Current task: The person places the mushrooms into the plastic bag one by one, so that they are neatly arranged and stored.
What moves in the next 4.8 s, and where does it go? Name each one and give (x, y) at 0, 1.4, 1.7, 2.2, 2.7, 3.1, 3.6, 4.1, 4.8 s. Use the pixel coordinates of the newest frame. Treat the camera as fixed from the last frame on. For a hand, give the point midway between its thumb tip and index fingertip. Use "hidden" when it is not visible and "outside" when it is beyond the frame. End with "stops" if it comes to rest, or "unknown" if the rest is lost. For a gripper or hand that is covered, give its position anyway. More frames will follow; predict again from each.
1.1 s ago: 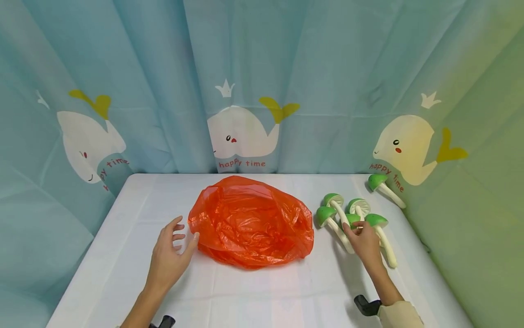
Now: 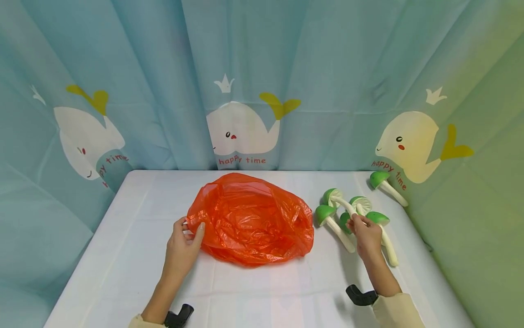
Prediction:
green-capped toy mushroom: (339, 201) (306, 179) (266, 195) (245, 207) (234, 206) (224, 205) (219, 212) stops
left hand: (194, 223) (196, 225) (197, 227) (196, 230) (199, 233) stops
right hand: (355, 214) (316, 211) (283, 223) (254, 228) (235, 222) (226, 225) (217, 240) (217, 246) (234, 241)

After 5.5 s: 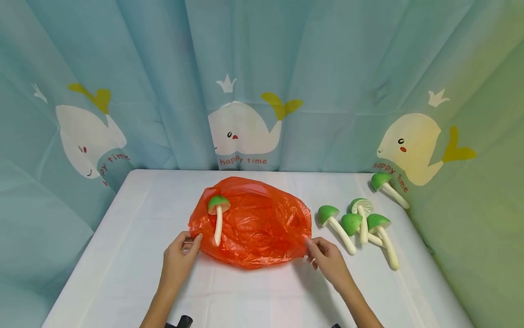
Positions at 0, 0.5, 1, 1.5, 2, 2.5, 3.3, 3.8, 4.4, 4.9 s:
green-capped toy mushroom: (335, 224) (335, 224) (335, 224) (335, 225) (333, 226) (331, 211) (281, 214) (250, 214) (243, 205) (242, 208)
right hand: (306, 246) (353, 259) (354, 254) (353, 253) (344, 251) (334, 245) (292, 250) (263, 242) (244, 229) (239, 234)

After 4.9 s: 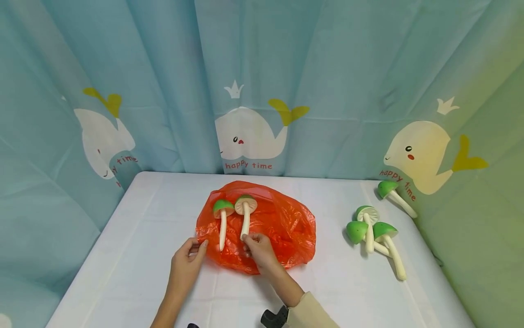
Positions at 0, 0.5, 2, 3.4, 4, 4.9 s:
green-capped toy mushroom: (368, 224) (368, 224) (368, 224) (370, 222) (376, 209) (340, 202)
right hand: (243, 238) (241, 245) (301, 241) (371, 244) (374, 234) (339, 235)

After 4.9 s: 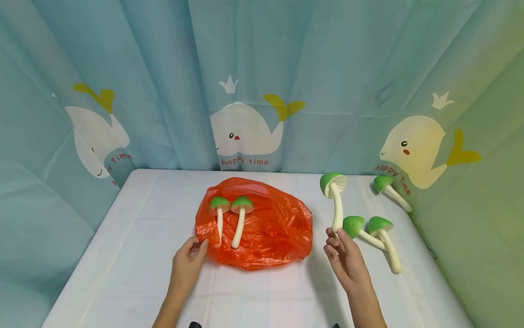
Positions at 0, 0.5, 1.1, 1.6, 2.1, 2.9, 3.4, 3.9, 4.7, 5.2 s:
green-capped toy mushroom: (337, 197) (276, 205) (265, 214) (268, 211) (263, 212) (260, 217) stops
right hand: (335, 230) (289, 245) (267, 245) (265, 232) (259, 234) (250, 242) (258, 245) (308, 249) (399, 269) (397, 269)

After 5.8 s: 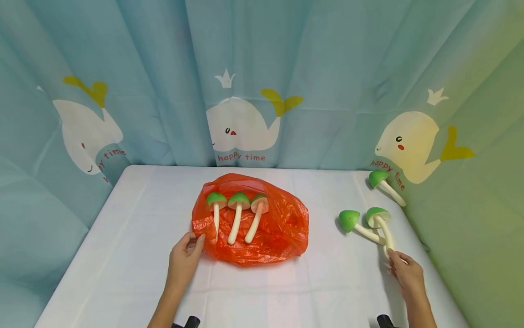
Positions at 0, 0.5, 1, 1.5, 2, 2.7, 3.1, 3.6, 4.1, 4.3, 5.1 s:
green-capped toy mushroom: (383, 226) (383, 218) (355, 197) (328, 193) (282, 203) (265, 214) (275, 218) (281, 218) stops
right hand: (391, 253) (383, 243) (359, 229) (333, 229) (294, 240) (269, 246) (272, 240) (268, 231) (267, 233) (266, 233) (267, 241)

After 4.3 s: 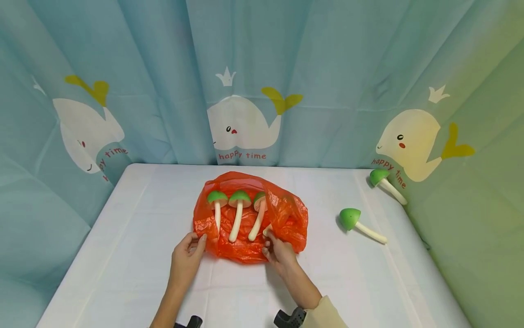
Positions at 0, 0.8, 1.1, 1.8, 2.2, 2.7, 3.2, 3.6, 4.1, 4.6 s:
green-capped toy mushroom: (359, 226) (359, 226) (359, 226) (359, 226) (359, 226) (352, 222) (353, 221) (347, 214) (331, 204) (321, 200)
left hand: (204, 239) (201, 237) (199, 234) (190, 229) (184, 228) stops
right hand: (267, 231) (268, 239) (282, 245) (380, 241) (385, 244) (370, 242) (369, 240) (364, 233) (348, 226) (338, 223)

